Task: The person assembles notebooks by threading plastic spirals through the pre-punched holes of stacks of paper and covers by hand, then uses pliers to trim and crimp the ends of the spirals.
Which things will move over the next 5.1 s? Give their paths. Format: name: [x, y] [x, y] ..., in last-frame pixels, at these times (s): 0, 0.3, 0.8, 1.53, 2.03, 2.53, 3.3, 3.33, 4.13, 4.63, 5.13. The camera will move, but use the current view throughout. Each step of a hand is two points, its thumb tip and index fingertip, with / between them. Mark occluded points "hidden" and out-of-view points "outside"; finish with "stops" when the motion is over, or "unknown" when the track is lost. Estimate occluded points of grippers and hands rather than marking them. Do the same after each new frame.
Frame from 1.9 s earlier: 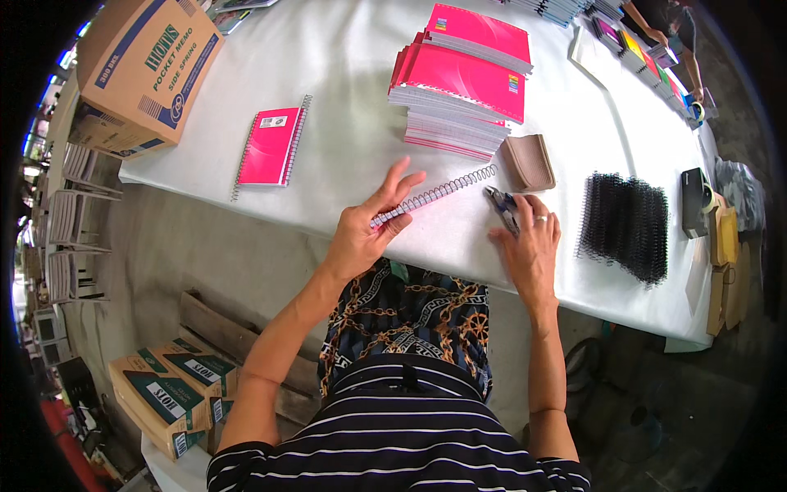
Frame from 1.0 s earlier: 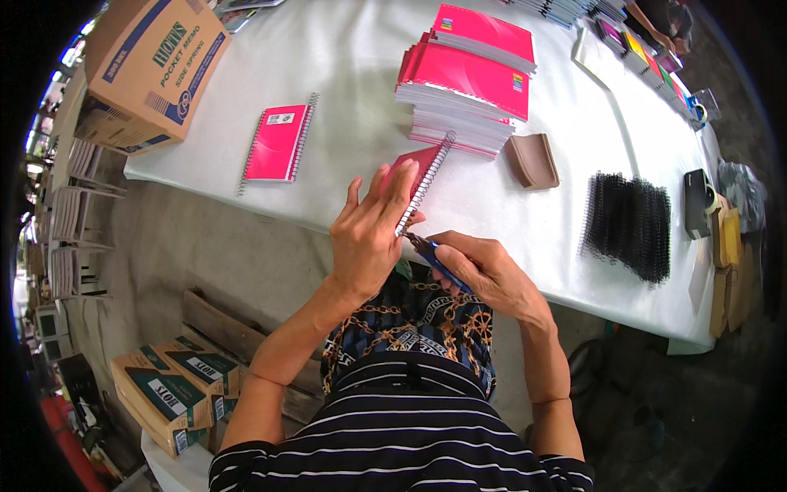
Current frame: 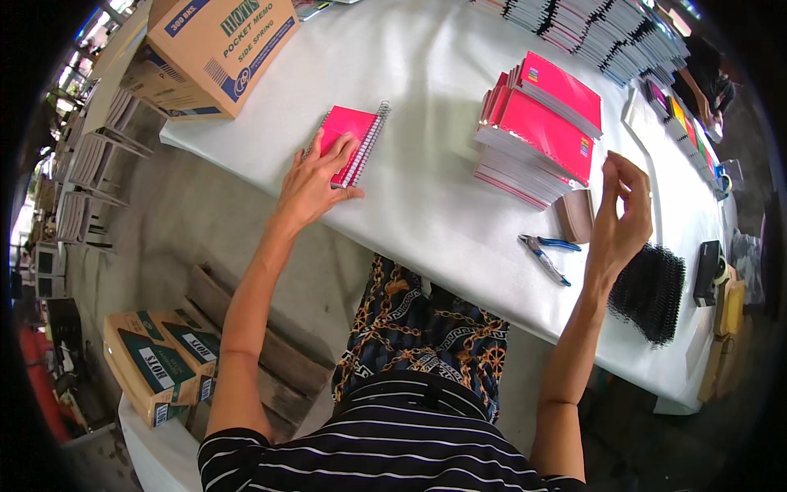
brown curved pad: [574, 216] [574, 216] [574, 216] [574, 216] [574, 216] [574, 216] [587, 218] [582, 232] [537, 256] [531, 243] [541, 246]
pink notebook: [545, 133] [537, 131] [498, 186] [480, 247] [477, 247] [476, 249] [475, 260] [472, 260] [481, 246] stops
black plastic spiral: hidden hidden hidden [615, 269] [551, 268] [544, 269] [540, 305] [543, 303] [548, 284] [533, 267] [524, 259]
left hand: [360, 196]/[352, 142] [370, 188]/[361, 129] [492, 181]/[499, 166] [500, 264]/[526, 229] [501, 261]/[522, 229] [508, 270]/[535, 233] [487, 277]/[530, 227] [486, 276]/[528, 224] [490, 262]/[524, 204] [491, 253]/[515, 193] [486, 248]/[488, 168]
right hand: [602, 166]/[607, 155] [572, 152]/[576, 163] [497, 239]/[509, 216] [632, 245]/[631, 241] [551, 268]/[550, 260] [541, 273]/[546, 262] [592, 248]/[585, 214] [585, 258]/[572, 225] [568, 280]/[527, 246] [551, 255]/[523, 233] [559, 248]/[517, 229]

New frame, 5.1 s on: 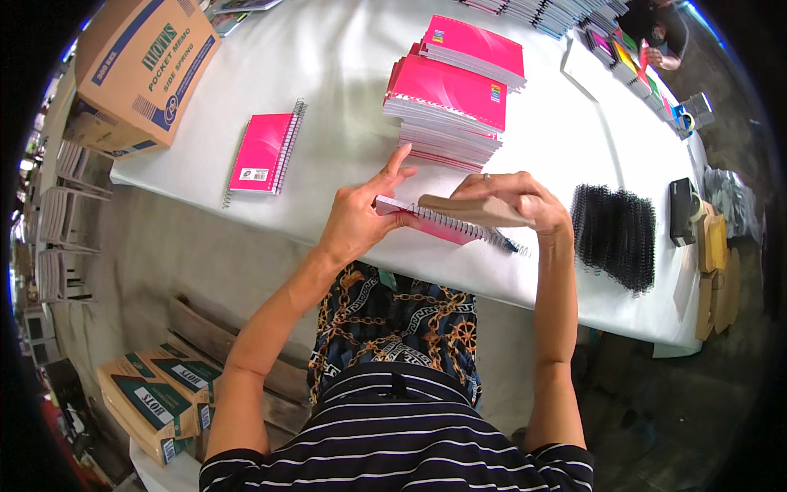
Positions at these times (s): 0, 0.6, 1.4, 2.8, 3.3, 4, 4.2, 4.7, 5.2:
blue-handled pliers: [504, 241] [504, 241] [488, 213] [494, 218] stops
brown curved pad: [475, 210] [436, 198] [564, 192] stops
pink notebook: [424, 221] [426, 220] [407, 192] [277, 126] [267, 152] [260, 152] stops
pink notebook: [449, 90] [449, 90] [449, 90] [449, 90] [454, 89] [410, 158] [404, 180] [400, 219] [409, 217]
black plastic spiral: [465, 228] [439, 218] [409, 200] hidden hidden hidden hidden hidden hidden
left hand: [423, 224]/[408, 141] [417, 223]/[401, 148] [400, 224]/[404, 176] [195, 136]/[218, 91] [262, 159]/[261, 130] [369, 154]/[370, 122] [401, 169]/[405, 125] [406, 223]/[456, 190] [443, 229]/[462, 180]
right hand: [495, 209]/[452, 198] [456, 202]/[435, 188] [474, 232]/[480, 201] [295, 163]/[290, 128] [482, 106]/[496, 103] [449, 194]/[452, 193] [498, 206]/[505, 197] [590, 186]/[594, 188] [593, 178]/[598, 178]

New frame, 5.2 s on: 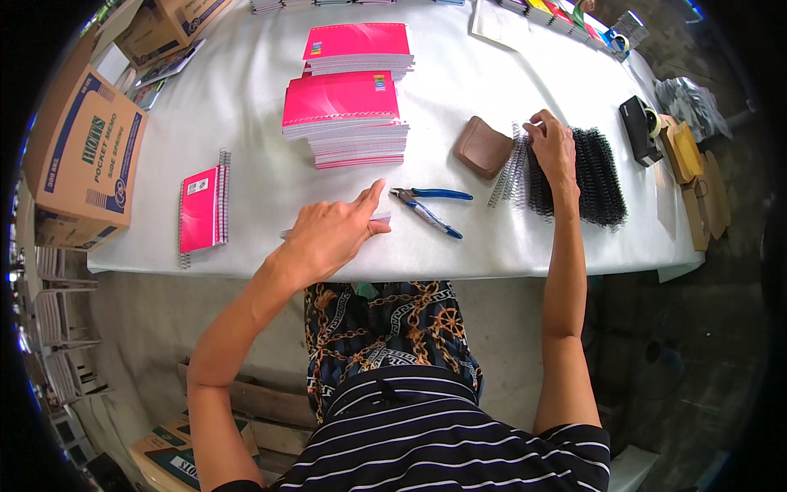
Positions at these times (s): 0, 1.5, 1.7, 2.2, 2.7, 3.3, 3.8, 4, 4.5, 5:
blue-handled pliers: [425, 204] [425, 204] [425, 204] [425, 204] [425, 204] [425, 204] [425, 204] [425, 204] [425, 204] [414, 190]
brown curved pad: [483, 148] [483, 148] [479, 144] [406, 228] [394, 224] [381, 214] [350, 210] [348, 210] [473, 149] [475, 151]
pink notebook: [344, 228] [333, 228] [340, 243] [342, 242] [344, 240] [340, 240] [336, 235] [339, 235] [332, 231] [336, 228]
black plastic spiral: [523, 166] [397, 224] [443, 253] [434, 248] [415, 240] [400, 235] [365, 229] [360, 228] [343, 215] [349, 211]
left hand: [379, 229]/[383, 176] [391, 236]/[394, 204] [395, 262]/[403, 225] [372, 254]/[380, 180] [369, 252]/[370, 173] [352, 248]/[349, 168] [336, 238]/[308, 159] [335, 237]/[302, 162] [324, 242]/[320, 180] [328, 241]/[327, 195]
right hand: [528, 128]/[534, 125] [410, 225]/[408, 209] [469, 184]/[471, 148] [435, 226]/[401, 216] [436, 221]/[397, 212] [407, 214]/[373, 212] [391, 195]/[354, 195] [365, 208]/[348, 200] [472, 167]/[471, 141] [398, 206]/[399, 177]

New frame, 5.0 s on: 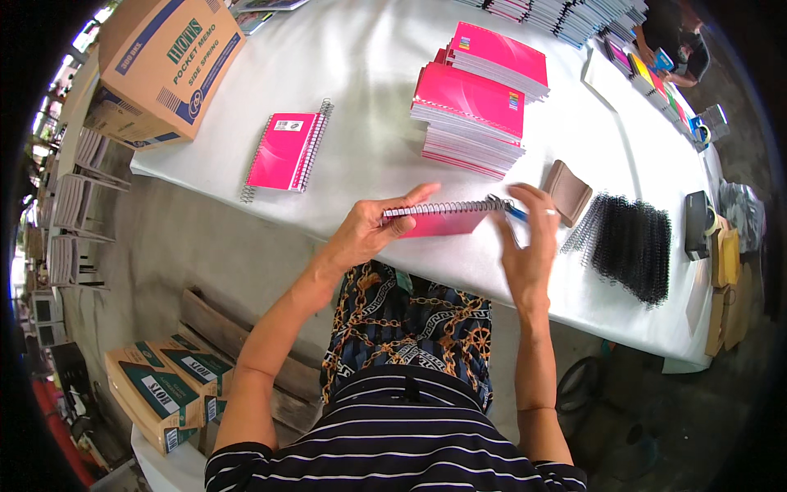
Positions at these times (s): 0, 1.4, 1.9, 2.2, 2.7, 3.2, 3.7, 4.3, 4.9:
blue-handled pliers: [513, 212] [504, 212] [521, 227] stops
pink notebook: [437, 220] [294, 140] [289, 141] [284, 146] stops
pink notebook: [470, 98] [470, 98] [470, 98] [478, 104] [438, 163] [425, 223] [427, 222] stops
black plastic spiral: [443, 208] [313, 133] hidden hidden hidden hidden hidden hidden hidden
black plastic spiral: hidden hidden hidden hidden hidden hidden hidden [578, 222] [524, 219]
left hand: [418, 229]/[427, 184] [301, 170]/[288, 124] [313, 183]/[298, 134] [354, 173]/[338, 120] [398, 146]/[417, 127] [423, 225]/[467, 190] [456, 234]/[464, 189] [447, 225]/[469, 186] [454, 225]/[475, 185]
right hand: [489, 220]/[501, 194] [506, 223]/[512, 211] [528, 111]/[536, 125] [519, 115]/[522, 132] [470, 205]/[466, 211] [601, 208]/[609, 204] [607, 202]/[611, 201] [582, 204]/[592, 204] [519, 222]/[519, 207]

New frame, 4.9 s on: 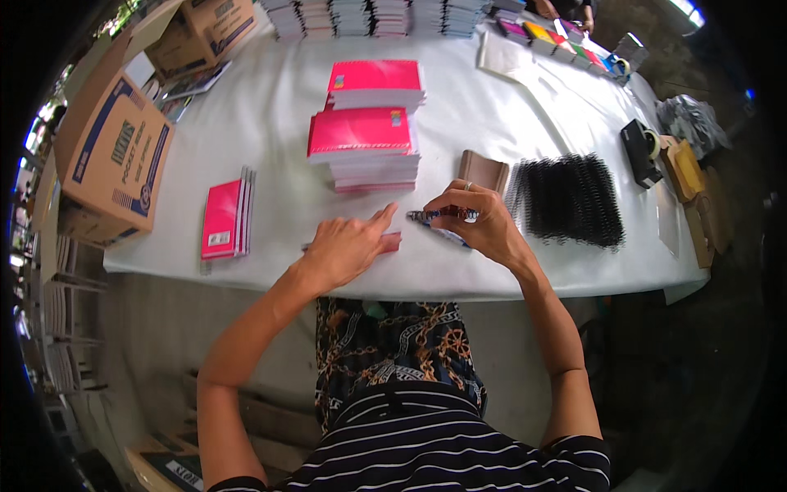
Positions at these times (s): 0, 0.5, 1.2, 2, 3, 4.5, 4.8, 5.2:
brown curved pad: [483, 172] [483, 172] [483, 172] [485, 166] [404, 238] [385, 225] [389, 224] [374, 221]
pink notebook: [357, 244] [357, 246] [357, 245] [357, 256] [364, 252] [374, 246] [377, 245] [380, 243]
black plastic spiral: [440, 215] [430, 226] [427, 228] [438, 261] [433, 266] [410, 245] [406, 244] [394, 238]
left hand: [384, 244]/[392, 202] [389, 244]/[399, 202] [389, 244]/[399, 202] [399, 272]/[404, 243] [382, 267]/[380, 197] [372, 247]/[337, 176] [372, 247]/[335, 178] [371, 244]/[322, 178]
right hand: [436, 221]/[431, 207] [419, 237]/[419, 221] [419, 237]/[418, 224] [455, 214]/[455, 193] [417, 243]/[393, 230] [404, 227]/[385, 216] [402, 223]/[379, 215] [386, 224]/[368, 214]

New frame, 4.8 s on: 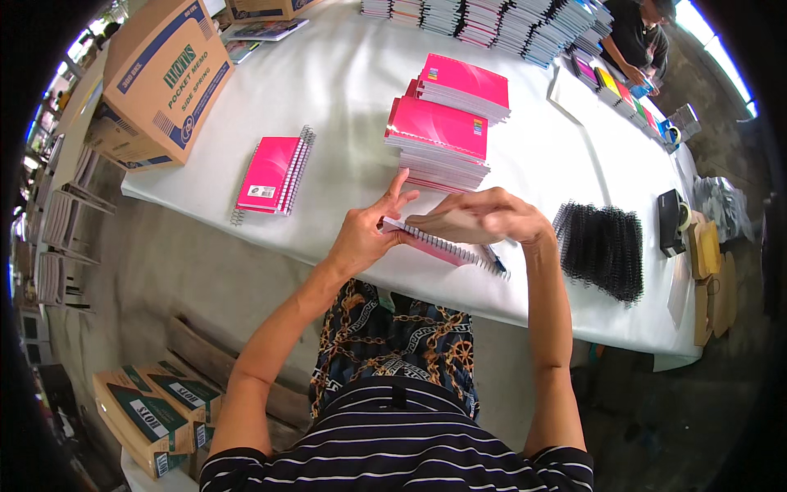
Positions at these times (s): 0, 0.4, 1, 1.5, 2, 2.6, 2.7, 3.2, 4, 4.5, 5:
blue-handled pliers: [492, 257] [492, 257] [492, 257] [470, 259] [430, 282] [486, 229] stops
brown curved pad: [453, 226] [440, 219] [542, 199] [548, 196] stops
pink notebook: [425, 242] [429, 240] [430, 233] [418, 217] [418, 209] [264, 144] [271, 139] [262, 174] stops
pink notebook: [439, 127] [439, 127] [439, 127] [439, 127] [439, 127] [439, 127] [439, 127] [439, 127] [456, 133] [432, 216] [406, 237]
black plastic spiral: [453, 248] [442, 239] [432, 224] [424, 219] [424, 212] [273, 135] [278, 126] hidden hidden hidden hidden
left hand: [417, 242]/[402, 165] [417, 239]/[387, 160] [412, 235]/[421, 203] [415, 247]/[415, 200] [396, 240]/[411, 193] [260, 165]/[255, 123] [244, 176]/[244, 120] [247, 152]/[250, 129] [321, 164]/[301, 118] [423, 222]/[427, 165] [406, 242]/[363, 167]
right hand: [463, 229]/[434, 213] [446, 225]/[423, 209] [532, 218]/[535, 195] [462, 262]/[467, 236] [432, 277]/[420, 269] [481, 207]/[484, 193] [448, 196]/[449, 177] [299, 188]/[273, 177] [480, 135]/[492, 142] [445, 232]/[476, 211] [418, 246]/[432, 232]

